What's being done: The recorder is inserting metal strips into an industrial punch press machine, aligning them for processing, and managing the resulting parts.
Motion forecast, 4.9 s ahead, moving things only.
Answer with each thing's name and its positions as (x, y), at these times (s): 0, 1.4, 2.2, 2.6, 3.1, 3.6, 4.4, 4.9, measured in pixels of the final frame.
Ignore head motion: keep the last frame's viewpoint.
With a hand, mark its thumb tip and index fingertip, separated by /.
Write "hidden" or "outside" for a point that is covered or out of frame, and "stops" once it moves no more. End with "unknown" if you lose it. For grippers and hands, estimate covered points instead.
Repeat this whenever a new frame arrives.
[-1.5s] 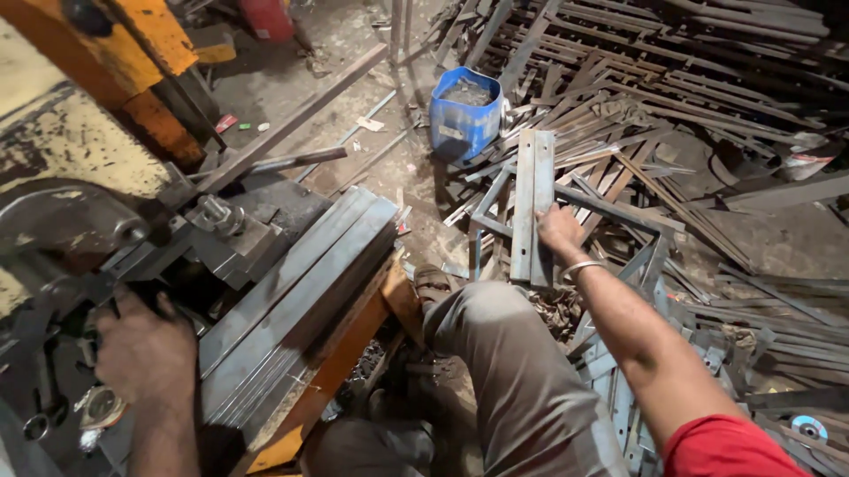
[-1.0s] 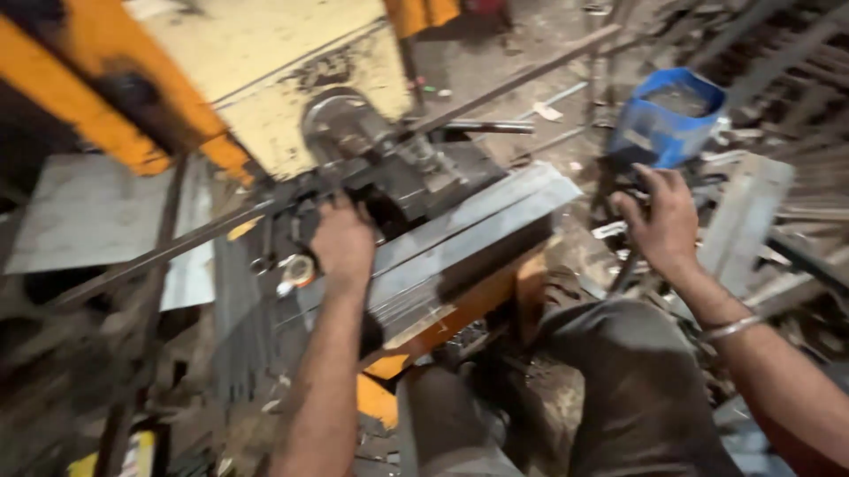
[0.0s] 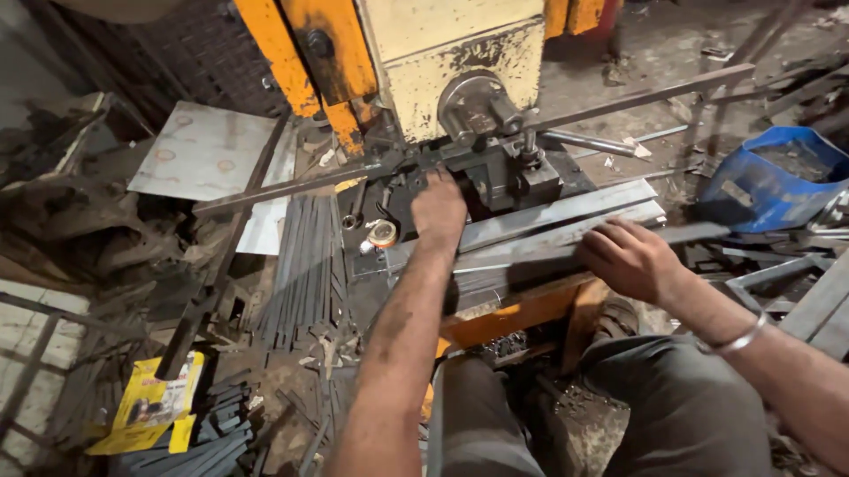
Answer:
flat grey metal strip: (590, 249) (658, 168) (580, 131) (563, 133) (558, 130) (556, 130) (547, 130) (557, 130)
left hand: (447, 189)/(435, 164) (446, 201)/(440, 168) (456, 198)/(436, 164) (457, 196)/(429, 166) (457, 197)/(427, 166) (460, 194)/(427, 165) (458, 196)/(428, 175) (464, 190)/(432, 162)
right hand: (591, 258)/(580, 249) (685, 197)/(694, 163) (579, 150)/(577, 123) (570, 151)/(567, 129) (566, 140)/(559, 123) (558, 145)/(552, 121) (540, 146)/(543, 122) (543, 143)/(544, 123)

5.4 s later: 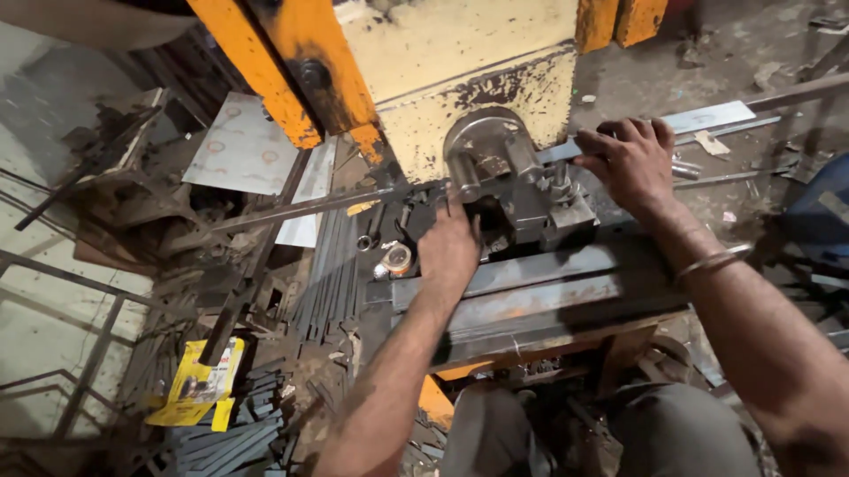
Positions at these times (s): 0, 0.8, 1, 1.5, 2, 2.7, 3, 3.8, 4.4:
flat grey metal strip: (597, 143) (586, 143) (587, 141) (693, 148) outside (690, 129) (632, 135) (589, 139) (591, 140)
right hand: (575, 160)/(580, 137) (565, 163)/(573, 136) (564, 158)/(564, 135) (680, 165)/(669, 134) outside (684, 122)/(689, 119) (629, 127)/(631, 131) (579, 138)/(579, 138) (578, 143)/(575, 152)

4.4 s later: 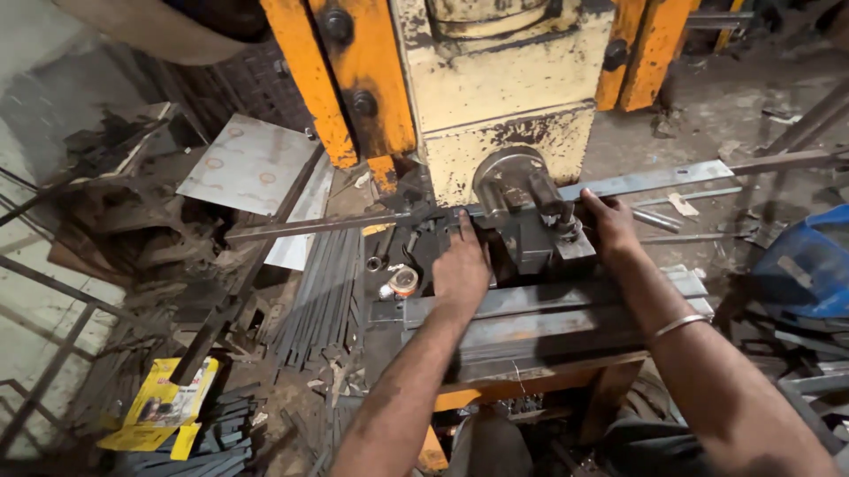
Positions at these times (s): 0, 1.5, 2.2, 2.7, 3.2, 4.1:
flat grey metal strip: (597, 189) (603, 191) (596, 195) (753, 207) outside outside
right hand: (584, 191)/(582, 199) (592, 194)/(588, 206) (603, 205)/(595, 184) (756, 210)/(770, 199) outside outside

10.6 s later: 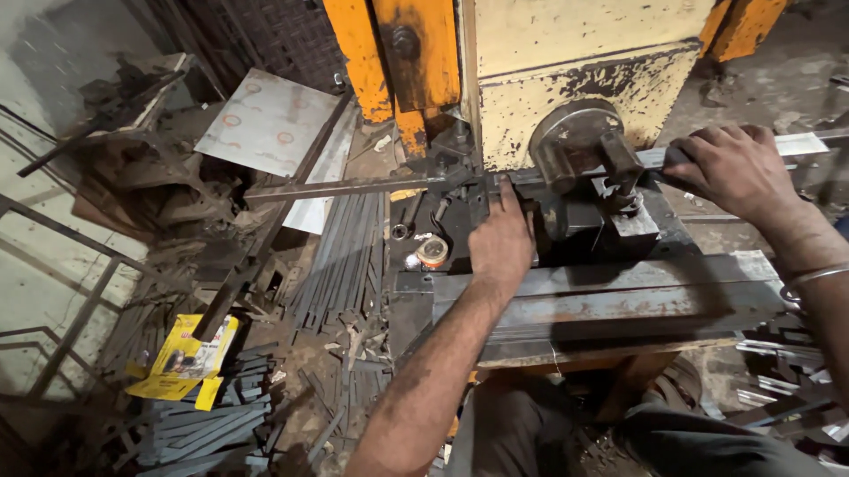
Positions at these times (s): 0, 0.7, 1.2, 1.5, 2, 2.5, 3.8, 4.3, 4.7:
flat grey metal strip: (663, 156) (660, 152) (657, 155) (659, 158) (658, 159) (659, 155) hidden (767, 153) (727, 155)
right hand: (668, 173)/(684, 148) (654, 168)/(666, 141) (651, 169)/(668, 141) (650, 172)/(667, 142) (653, 173)/(670, 148) (650, 172)/(665, 144) unknown

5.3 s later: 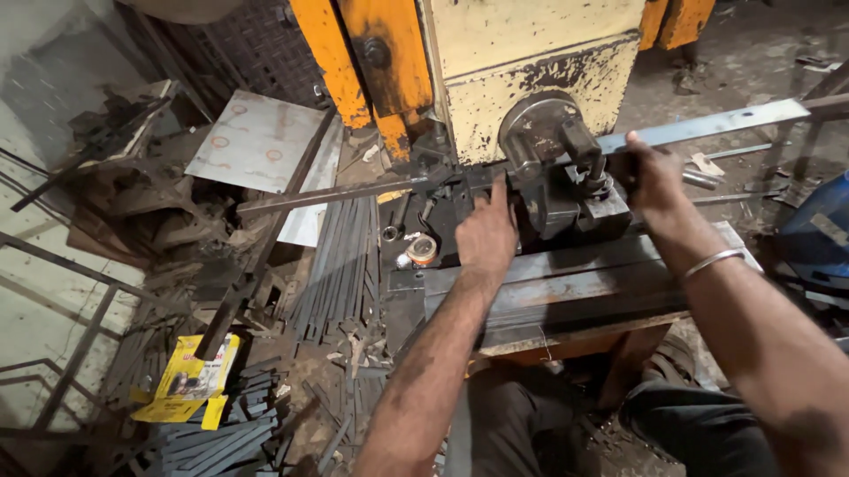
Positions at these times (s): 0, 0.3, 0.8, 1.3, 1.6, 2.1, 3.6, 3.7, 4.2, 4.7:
flat grey metal strip: (647, 136) (628, 142) (631, 142) (629, 142) (629, 145) (627, 148) (634, 148) (662, 146) outside outside
left hand: (512, 206)/(494, 174) (514, 207)/(486, 173) (517, 205)/(482, 171) (515, 207)/(478, 173) (518, 207)/(480, 173) (518, 210)/(482, 178) (518, 211)/(481, 174) (521, 210)/(482, 174) (505, 209)/(486, 193) (509, 203)/(480, 173)
right hand: (634, 133)/(634, 138) (615, 140)/(610, 145) (660, 135)/(658, 144) (659, 135)/(651, 144) (637, 142)/(623, 155) (633, 147)/(621, 158) (657, 154)/(655, 129) (677, 150)/(677, 132) outside outside

